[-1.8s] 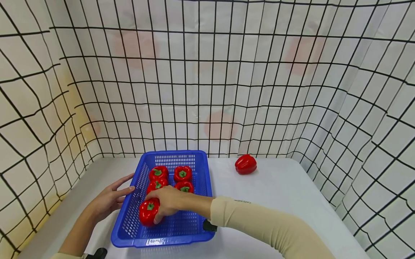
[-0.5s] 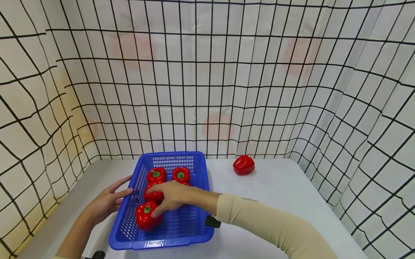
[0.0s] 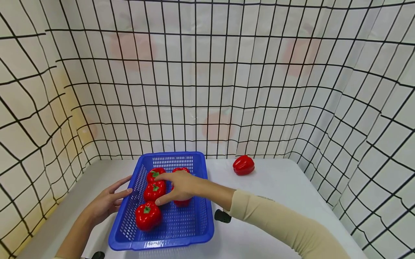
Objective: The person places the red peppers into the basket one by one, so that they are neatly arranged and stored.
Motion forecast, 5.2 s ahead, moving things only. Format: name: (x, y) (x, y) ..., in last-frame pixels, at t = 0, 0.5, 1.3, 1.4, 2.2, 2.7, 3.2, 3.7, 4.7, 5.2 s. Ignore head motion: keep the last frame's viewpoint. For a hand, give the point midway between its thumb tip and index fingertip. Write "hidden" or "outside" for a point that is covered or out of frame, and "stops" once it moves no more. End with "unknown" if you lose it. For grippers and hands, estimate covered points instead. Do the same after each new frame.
right hand: (159, 191) (172, 176) (204, 166) (209, 165) (236, 149) (249, 146) (254, 150) (255, 156) (254, 157) (249, 157)

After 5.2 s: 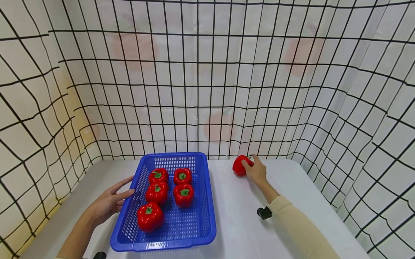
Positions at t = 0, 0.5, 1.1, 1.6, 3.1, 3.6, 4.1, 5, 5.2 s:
red bell pepper: (243, 165) (241, 166) (240, 168) (238, 166) (220, 166) (206, 173) (196, 188) (183, 207) (183, 210)
right hand: (252, 158) (247, 159) (243, 163) (241, 162) (224, 163) (210, 170) (198, 186) (186, 205) (185, 208)

